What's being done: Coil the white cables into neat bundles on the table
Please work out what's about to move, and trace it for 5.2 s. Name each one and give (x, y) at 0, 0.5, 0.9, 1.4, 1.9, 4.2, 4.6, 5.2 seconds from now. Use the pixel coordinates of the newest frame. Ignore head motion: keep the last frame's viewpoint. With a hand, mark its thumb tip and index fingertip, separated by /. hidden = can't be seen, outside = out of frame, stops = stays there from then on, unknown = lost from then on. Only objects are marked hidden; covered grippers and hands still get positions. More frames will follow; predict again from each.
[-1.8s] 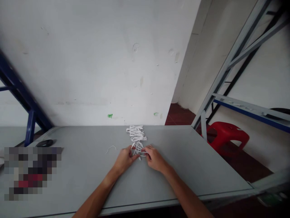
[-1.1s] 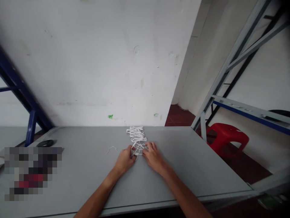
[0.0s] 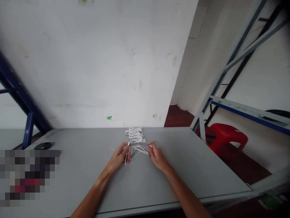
white charging cable: (138, 150) (139, 149) (139, 148) (139, 154) (139, 154) (131, 146) (131, 151) (134, 157)
left hand: (129, 146)/(132, 148) (133, 150)/(134, 151) (133, 150)/(134, 152) (132, 148)/(132, 154) (129, 146)/(130, 154) unknown

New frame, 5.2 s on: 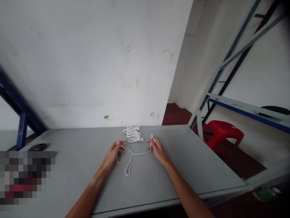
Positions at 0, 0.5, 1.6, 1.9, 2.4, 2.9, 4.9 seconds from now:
white charging cable: (131, 156) (135, 156) (135, 152) (136, 151) (140, 153) (142, 151) (140, 150)
left hand: (121, 142)/(123, 145) (127, 144)/(127, 144) (130, 152)/(130, 154) (136, 145)/(133, 152) (141, 147)/(144, 148) (139, 151)/(143, 149) (140, 150)/(137, 145)
right hand: (152, 139)/(150, 142) (147, 146)/(145, 146) (148, 140)/(145, 143) (144, 142)/(141, 145) (138, 146)/(137, 150) (136, 151)/(137, 148) (136, 158)/(138, 155)

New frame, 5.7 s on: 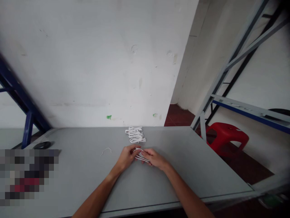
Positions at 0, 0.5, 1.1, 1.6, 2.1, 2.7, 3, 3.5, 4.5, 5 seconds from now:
white charging cable: (142, 156) (146, 148) (142, 149) (137, 151) (142, 150) (142, 150) (142, 150) (142, 150) (134, 145) (135, 145)
thin white twist tie: (106, 148) (109, 148) (133, 153) hidden hidden hidden hidden hidden hidden hidden
left hand: (141, 150)/(141, 149) (107, 148)/(110, 146) (134, 148)/(133, 150) (139, 154)/(140, 152) (145, 156)/(145, 152) (146, 158)/(143, 155) (145, 155)/(143, 156) (144, 152)/(141, 156) (138, 146)/(136, 152) (138, 146)/(137, 152)
right hand: (140, 152)/(139, 158) (146, 145)/(146, 151) (144, 147)/(140, 150) (139, 151)/(135, 149) (143, 145)/(140, 146) stops

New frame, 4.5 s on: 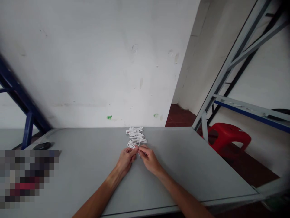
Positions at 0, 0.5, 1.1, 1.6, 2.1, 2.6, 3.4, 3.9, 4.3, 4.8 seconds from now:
white charging cable: (135, 147) (135, 147) (137, 150) (138, 153) (138, 152) (137, 153) (140, 154) (140, 149) stops
left hand: (138, 147)/(136, 154) (139, 147)/(137, 153) (141, 150)/(139, 155) (143, 153)/(144, 155) (142, 152)/(144, 155) unknown
right hand: (139, 151)/(134, 153) (138, 151)/(139, 156) (142, 151)/(141, 149) (141, 153)/(140, 154) (142, 151)/(144, 149) (144, 154)/(140, 157) (145, 153)/(141, 156) (144, 153)/(141, 154) (143, 151)/(140, 151) (143, 149)/(142, 152)

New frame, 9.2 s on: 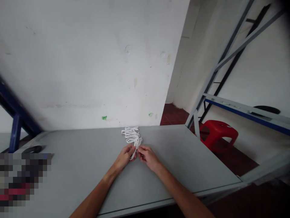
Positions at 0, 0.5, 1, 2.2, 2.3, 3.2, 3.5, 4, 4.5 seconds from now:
white charging cable: (135, 149) (135, 149) (134, 150) (135, 144) stops
left hand: (137, 147)/(136, 154) (137, 148)/(136, 155) (135, 146)/(135, 154) (131, 146)/(130, 147) (130, 143)/(128, 144) (126, 167)/(124, 151) stops
right hand: (138, 149)/(137, 155) (138, 149)/(139, 155) (138, 150)/(138, 156) (142, 148)/(139, 141) (143, 147)/(141, 141) (143, 166)/(146, 148) unknown

